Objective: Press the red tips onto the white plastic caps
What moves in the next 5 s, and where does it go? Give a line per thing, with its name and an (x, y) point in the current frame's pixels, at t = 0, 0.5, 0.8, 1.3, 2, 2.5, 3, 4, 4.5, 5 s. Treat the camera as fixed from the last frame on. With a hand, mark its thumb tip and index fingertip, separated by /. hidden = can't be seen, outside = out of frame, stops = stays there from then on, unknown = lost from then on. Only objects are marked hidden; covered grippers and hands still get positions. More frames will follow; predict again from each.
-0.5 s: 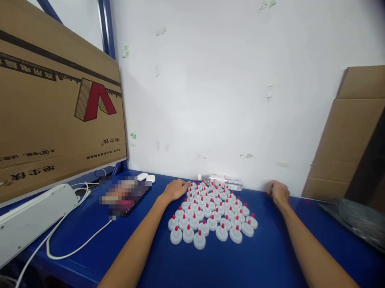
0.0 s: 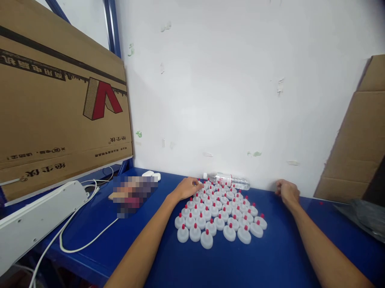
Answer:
white plastic cap with red tip: (201, 186) (201, 186) (202, 183) (205, 178) (198, 173) (203, 180) (204, 175) (233, 149) (268, 206) (265, 203)
left hand: (203, 184)/(198, 190) (204, 188)/(199, 192) (204, 179)/(200, 185) (206, 177)/(203, 178) (194, 173)/(195, 178) (201, 178)/(198, 184) (200, 176)/(199, 178) (187, 169)/(182, 180) (191, 172)/(184, 182) (193, 174)/(188, 182)
right hand: (280, 185)/(274, 187) (283, 186)/(277, 186) (283, 186)/(276, 185) (282, 186)/(276, 185) (278, 187)/(273, 187) (263, 168)/(258, 170) (202, 181)/(204, 178) (227, 150)/(227, 152) (269, 201)/(269, 207) (265, 199)/(265, 202)

